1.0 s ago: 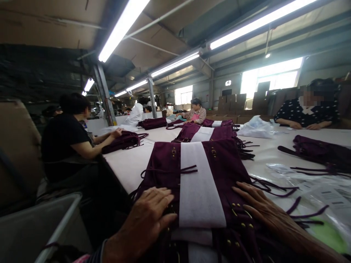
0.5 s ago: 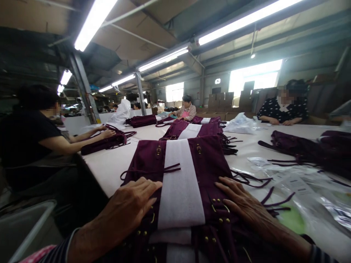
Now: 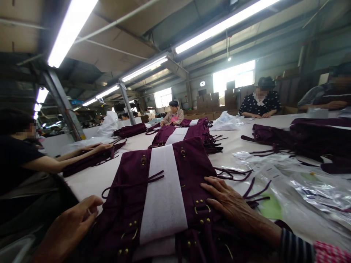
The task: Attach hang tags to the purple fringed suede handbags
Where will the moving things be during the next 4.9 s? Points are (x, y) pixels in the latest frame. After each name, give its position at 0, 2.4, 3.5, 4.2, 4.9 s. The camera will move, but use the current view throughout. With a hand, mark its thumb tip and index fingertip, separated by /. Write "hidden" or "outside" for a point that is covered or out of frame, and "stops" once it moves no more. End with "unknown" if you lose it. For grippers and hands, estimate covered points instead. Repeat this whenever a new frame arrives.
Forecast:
bunch of white barcode tags: (270, 169) (270, 169) (289, 167) (275, 141) (285, 173)
right hand: (209, 200)/(200, 187) (318, 157)/(324, 161) (314, 170)/(312, 170) (300, 120)/(295, 123) (320, 159)/(317, 162)

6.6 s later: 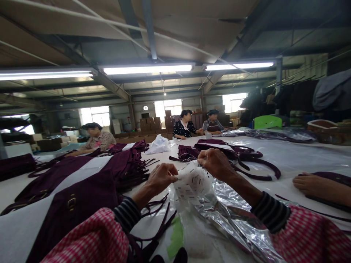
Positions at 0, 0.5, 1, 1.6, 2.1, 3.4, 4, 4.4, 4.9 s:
bunch of white barcode tags: (192, 183) (193, 186) (194, 188) (190, 192) (189, 189) (187, 192) (186, 192) (191, 195) (189, 196)
white barcode hang tag: hidden hidden hidden hidden hidden hidden hidden (178, 194) (152, 207)
left hand: (177, 178)/(177, 177) (167, 177)/(174, 178) (181, 180)/(180, 182) (181, 174)/(179, 179) (179, 167)/(179, 172) (187, 166)/(187, 169) (177, 168)/(175, 174) (179, 175)/(173, 177) (181, 188)/(177, 191)
right hand: (200, 160)/(199, 162) (202, 164)/(200, 166) (200, 166)/(199, 168) (196, 170)/(194, 171) (197, 170)/(196, 172) (196, 174)/(194, 176) (196, 177)/(196, 179) (196, 179)/(195, 182) (195, 180)/(196, 183)

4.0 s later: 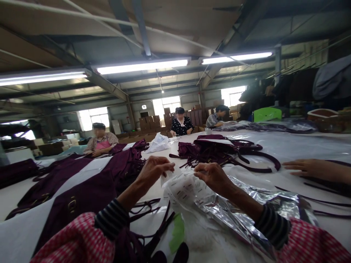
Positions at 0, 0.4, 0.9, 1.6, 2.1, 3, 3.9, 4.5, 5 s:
bunch of white barcode tags: (185, 188) (189, 191) (188, 192) (186, 189) (183, 195) (173, 212) stops
white barcode hang tag: hidden (176, 192) (150, 206) (98, 233) hidden hidden hidden outside outside
left hand: (175, 165)/(172, 172) (176, 172)/(171, 175) (179, 185)/(176, 188) (135, 179)/(133, 187) outside outside outside outside outside
right hand: (195, 173)/(194, 175) (194, 176)/(194, 178) (194, 176)/(195, 179) (207, 183)/(209, 189) outside outside outside outside outside

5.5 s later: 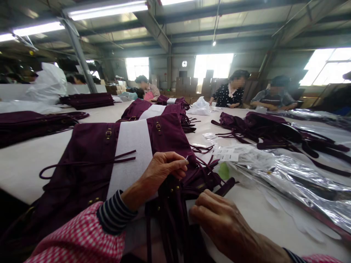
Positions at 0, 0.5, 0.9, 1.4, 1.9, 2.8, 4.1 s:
white barcode hang tag: (191, 212) (190, 212) (190, 213) (197, 196) (190, 203) stops
left hand: (189, 162)/(187, 166) (190, 163)/(188, 168) (190, 165)/(188, 169) (189, 168)/(191, 171) (188, 170)/(189, 174) (187, 171)/(188, 176) (185, 168)/(186, 175)
right hand: (198, 214)/(198, 227) (194, 217)/(196, 226) (197, 211)/(200, 223) (193, 168)/(197, 172) (190, 166)/(190, 168) (189, 168)/(188, 171) (185, 167)/(187, 172)

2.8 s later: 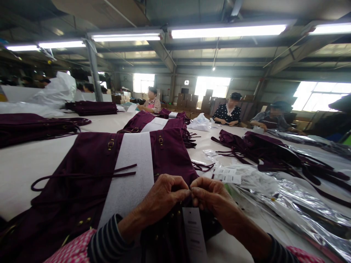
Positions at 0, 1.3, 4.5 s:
white barcode hang tag: (194, 234) (195, 231) (226, 173)
left hand: (190, 192)/(191, 198) (188, 188)/(188, 196) (194, 188)/(192, 188)
right hand: (192, 189)/(191, 192) (188, 187)/(190, 193) (216, 141)/(214, 141)

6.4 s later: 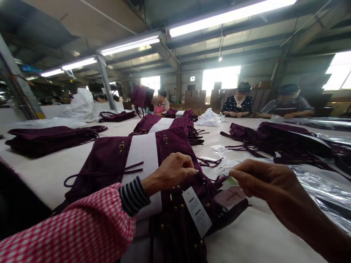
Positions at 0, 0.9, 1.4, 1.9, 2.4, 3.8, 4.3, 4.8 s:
white barcode hang tag: (197, 211) (199, 231) (204, 231) (204, 231) (204, 231) (193, 198) (194, 189) (191, 183)
pink hang tag with cross: (230, 197) (219, 219) (219, 217) (219, 216) (220, 218) hidden (217, 237) (214, 230)
left hand: (198, 172)/(193, 176) (201, 212)/(202, 213) (120, 152)/(119, 149) (176, 193)/(175, 200) (174, 195)/(178, 192) (184, 166)/(182, 169) (185, 171)/(186, 171) (182, 179)/(183, 180)
right hand: (231, 174)/(233, 183) (214, 207)/(222, 221) (223, 259)/outside (198, 186)/(204, 193) (196, 190)/(197, 195) (219, 184)/(230, 196) (192, 206)/(200, 215) (195, 193)/(202, 202)

